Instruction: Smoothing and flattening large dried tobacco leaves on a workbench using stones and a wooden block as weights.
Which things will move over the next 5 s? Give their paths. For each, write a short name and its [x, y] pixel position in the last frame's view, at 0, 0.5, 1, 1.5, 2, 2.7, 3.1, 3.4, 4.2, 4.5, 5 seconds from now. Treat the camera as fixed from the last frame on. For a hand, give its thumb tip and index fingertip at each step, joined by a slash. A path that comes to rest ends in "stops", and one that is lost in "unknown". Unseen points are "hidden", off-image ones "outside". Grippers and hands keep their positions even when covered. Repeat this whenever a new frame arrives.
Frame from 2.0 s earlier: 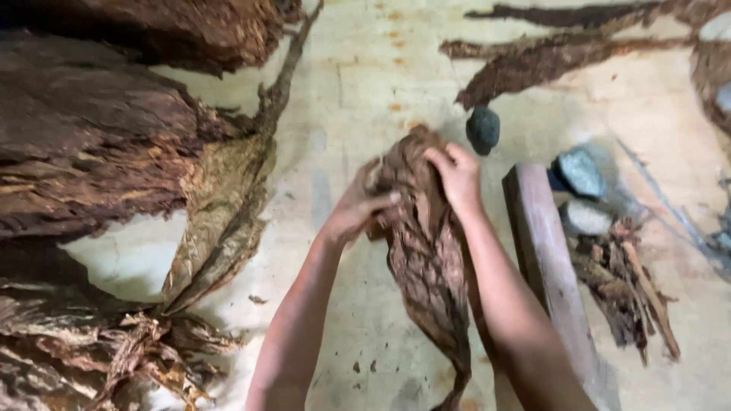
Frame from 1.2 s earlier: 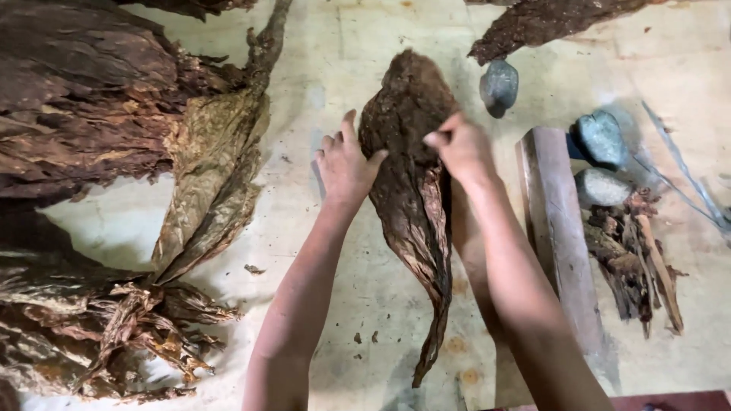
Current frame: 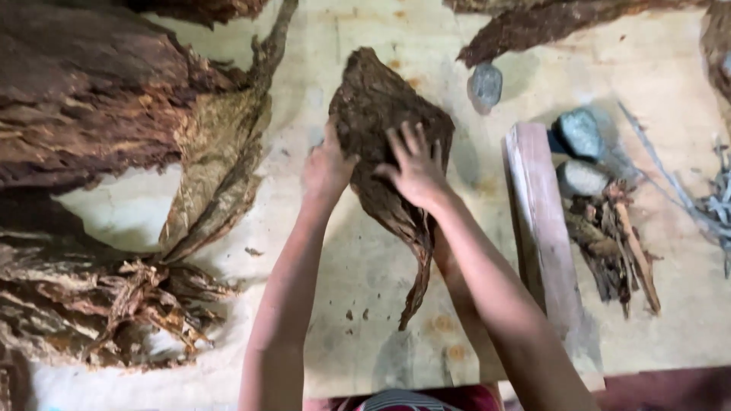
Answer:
dried tobacco leaf, dark brown with an olive underside: [386, 143] [378, 156] [375, 156] [378, 160] [380, 158] [372, 164] [317, 159] [428, 160] [383, 169] [382, 167] [386, 163]
left hand: [359, 159]/[332, 121] [329, 155]/[317, 140] [339, 154]/[342, 136] [325, 157]/[329, 148] [318, 147]/[313, 146] [311, 147]/[307, 154] [309, 63]/[306, 46] [508, 117]/[509, 100] [386, 167]/[378, 144] [384, 163]/[367, 138] [369, 163]/[360, 146]
right hand: [373, 166]/[388, 130] [408, 161]/[426, 139] [432, 151]/[431, 150] [443, 144]/[452, 140] [449, 141]/[454, 141] [439, 146]/[451, 156] [473, 139]/[454, 149] [509, 140]/[490, 136] [406, 167]/[394, 139] [385, 174]/[403, 135] [417, 163]/[438, 136]

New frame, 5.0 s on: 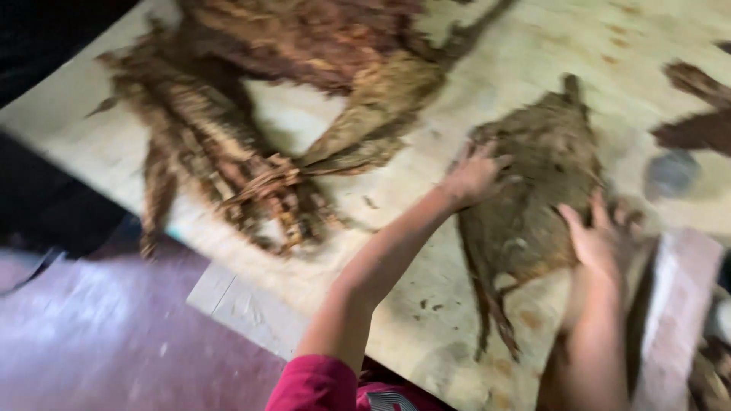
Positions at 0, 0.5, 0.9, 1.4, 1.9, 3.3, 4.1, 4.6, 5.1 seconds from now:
dried tobacco leaf, dark brown with an olive underside: [531, 188] [538, 188] [531, 180] [536, 175] [534, 184] [558, 186] stops
large dried tobacco leaf with a hole: [194, 131] [194, 131] [194, 131] [195, 111] [240, 74] [481, 88] [582, 176] [563, 186] [579, 141]
long folded yellowish tobacco leaf: [375, 114] [392, 103] [392, 130] [400, 151] stops
left hand: [516, 179]/[513, 160] [370, 119]/[342, 100] [389, 113]/[372, 95] [244, 115]/[231, 110] [183, 12]/[168, 3] [450, 20]/[469, 26] [544, 150]/[536, 162] [485, 140]/[487, 146] [493, 49]/[502, 29]
right hand: [564, 204]/[596, 191] [560, 196]/[574, 183] [536, 205]/[544, 182] [540, 204]/[551, 182] [547, 202]/[557, 184] [614, 193]/[607, 184] [610, 194]/[620, 195] [657, 209]/[670, 208] [639, 195]/[656, 191]

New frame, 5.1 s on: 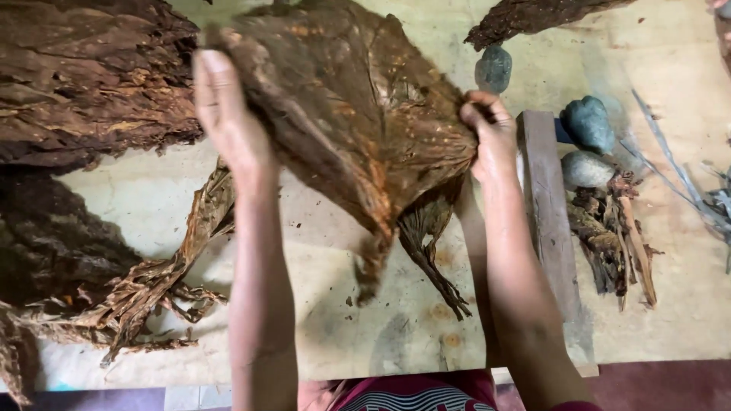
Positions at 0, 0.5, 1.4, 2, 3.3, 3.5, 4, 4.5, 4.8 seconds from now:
dried tobacco leaf, dark brown with an olive underside: [432, 234] [407, 135] [467, 137] [482, 131] stops
large dried tobacco leaf with a hole: [354, 108] [165, 151] [366, 158] [370, 155] [387, 149] [382, 142] [389, 110] [391, 127] [386, 138]
left hand: [218, 61]/[228, 31] [222, 66]/[204, 36] [409, 176]/[397, 139] [358, 143]/[336, 117] [380, 87]/[357, 64] [392, 100]/[371, 72] [385, 135]/[359, 99] [347, 153]/[320, 146] [321, 148]/[296, 136]
right hand: [463, 110]/[473, 100] [374, 169]/[385, 134] [457, 143]/[463, 124] [370, 150]/[380, 115] [378, 149]/[388, 109] [377, 164]/[384, 128] [414, 113]/[425, 89] [439, 169]/[449, 143] [439, 197]/[458, 153]

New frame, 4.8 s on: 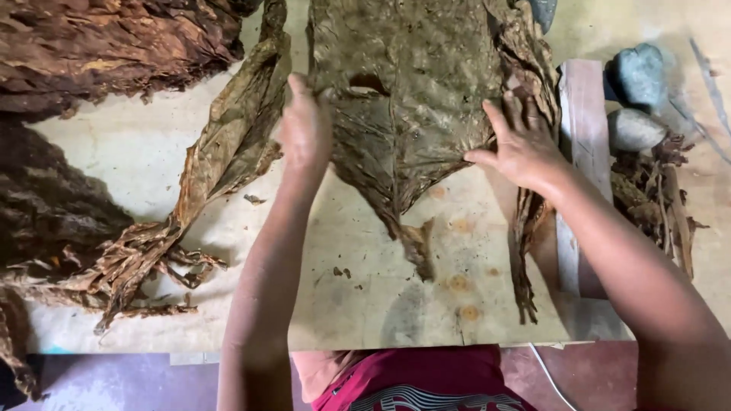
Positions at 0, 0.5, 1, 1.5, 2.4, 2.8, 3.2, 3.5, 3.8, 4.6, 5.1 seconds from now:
dried tobacco leaf, dark brown with an olive underside: [528, 91] [528, 91] [540, 107] [604, 66] [434, 38] [432, 54] [431, 13] [413, 79] [415, 93] [423, 102] [440, 68]
large dried tobacco leaf with a hole: [405, 86] [404, 68] [412, 56] [425, 73] [367, 65] [367, 65] [367, 65] hidden hidden hidden hidden
left hand: [329, 98]/[300, 83] [345, 103]/[346, 93] [442, 132]/[420, 89] [468, 139]/[446, 88] [427, 127]/[401, 121] [459, 113]/[410, 104] [403, 28]/outside [390, 125]/[383, 105] [375, 125]/[363, 95] [456, 190]/[437, 125] [465, 118]/[447, 79]
right hand: [462, 157]/[486, 108] [462, 141]/[490, 100] [485, 128]/[489, 93] [641, 19]/[644, 16] outside [434, 93]/[454, 35] [461, 31]/outside [444, 137]/[462, 74] [460, 136]/[483, 75] [468, 141]/[492, 83] [479, 143]/[493, 91]

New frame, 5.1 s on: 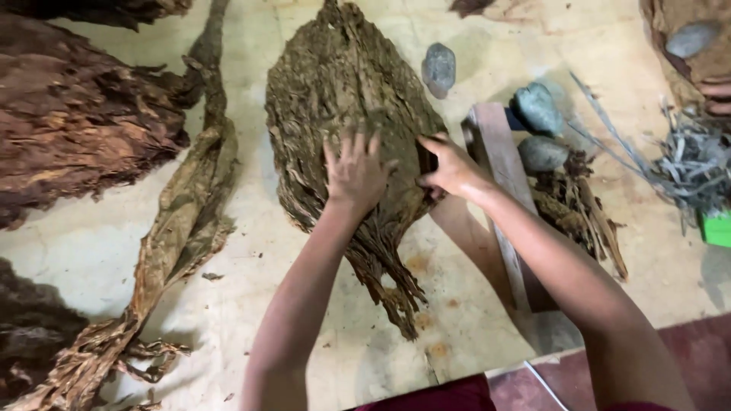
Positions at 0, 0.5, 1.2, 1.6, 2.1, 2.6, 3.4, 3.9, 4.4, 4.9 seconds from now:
dried tobacco leaf, dark brown with an olive underside: [360, 131] [353, 123] [366, 129] [366, 122] [358, 124] [352, 130] [363, 128] [365, 141] [360, 140] [356, 149]
blue-green stone: [537, 108] [537, 108] [537, 108] [539, 108] [540, 81] [427, 120] [429, 132] [426, 134] [428, 143] [428, 143]
left hand: [398, 165]/[376, 135] [403, 170]/[389, 135] [414, 176]/[394, 131] [410, 178]/[394, 131] [413, 174]/[391, 131] [406, 164]/[390, 136] [424, 180]/[399, 138] [383, 188]/[372, 151] [311, 162]/[298, 165] [266, 193]/[271, 178]
right hand: [416, 184]/[419, 138] [375, 101]/[403, 104] [418, 59]/[425, 58] [540, 84]/[550, 76] [515, 99]/[550, 92] [423, 108]/[420, 125] [417, 147]/[441, 136] [419, 145]/[430, 121] [337, 153]/[332, 135] [315, 164]/[333, 155]

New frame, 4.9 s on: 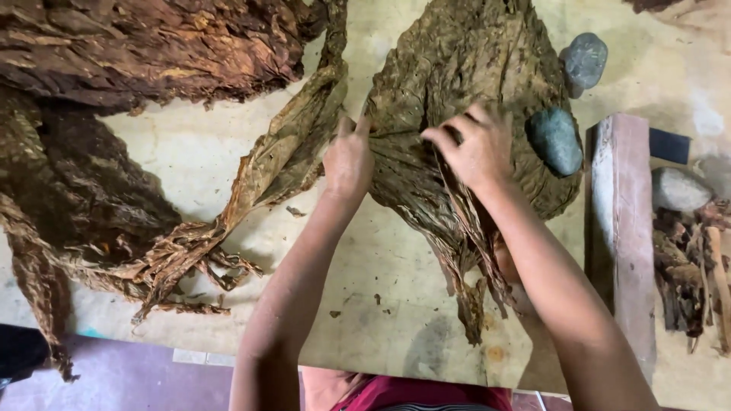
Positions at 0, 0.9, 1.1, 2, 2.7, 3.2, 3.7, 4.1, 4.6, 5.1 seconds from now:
dried tobacco leaf, dark brown with an olive underside: [468, 126] [472, 115] [475, 115] [459, 120] [453, 108] [457, 111] [459, 113] [450, 123] [452, 133] [452, 133]
dark gray stone: [584, 62] [584, 62] [584, 62] [584, 62] [584, 62] [584, 62] [591, 51] [514, 22] [382, 108] [376, 111]
left hand: [360, 146]/[370, 133] [370, 147]/[386, 133] [368, 148]/[383, 134] [392, 143]/[383, 133] [459, 132]/[448, 109] [426, 137]/[407, 95] [407, 129]/[389, 94] [412, 134]/[357, 80] [407, 139]/[341, 77] [434, 148]/[431, 99]
right hand: [421, 130]/[440, 126] [400, 136]/[401, 136] [402, 125]/[404, 124] [458, 98]/[451, 76] [429, 153]/[439, 93] [419, 148]/[438, 91] [569, 59]/[619, 50] [498, 52]/[526, 9] [389, 131]/[375, 90] [516, 182]/[509, 159]

